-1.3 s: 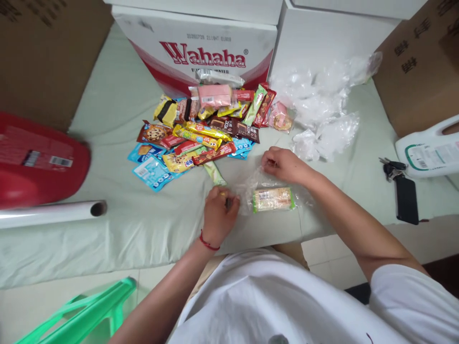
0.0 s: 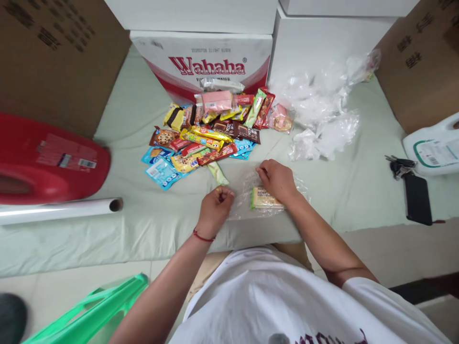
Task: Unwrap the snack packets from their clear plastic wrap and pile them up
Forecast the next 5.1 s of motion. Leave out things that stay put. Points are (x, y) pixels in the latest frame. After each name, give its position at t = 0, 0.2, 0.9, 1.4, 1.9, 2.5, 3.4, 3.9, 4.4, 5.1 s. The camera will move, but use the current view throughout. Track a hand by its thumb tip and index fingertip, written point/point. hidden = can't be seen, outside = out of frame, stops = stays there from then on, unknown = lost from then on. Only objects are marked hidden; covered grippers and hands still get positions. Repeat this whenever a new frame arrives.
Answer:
clear plastic wrap sheet: (257, 192) (256, 192) (252, 194) (263, 187) (263, 188) (258, 194) (260, 188) (256, 187) (256, 199) (269, 195)
left hand: (233, 194)/(232, 198) (235, 196)/(230, 192) (240, 229)/(239, 226) (249, 202)/(246, 192) (241, 207)/(238, 208) (242, 225)/(242, 211) (232, 194)/(232, 201) (234, 195)/(226, 186) (233, 193)/(234, 185) (253, 196)/(253, 197)
right hand: (259, 169)/(261, 171) (260, 168)/(261, 171) (257, 170)/(257, 173) (278, 194)/(275, 185) (284, 184)/(283, 187) (264, 202)/(259, 191) (275, 180)/(275, 183) (255, 173)/(254, 170) (262, 207)/(259, 208) (261, 218)/(251, 210)

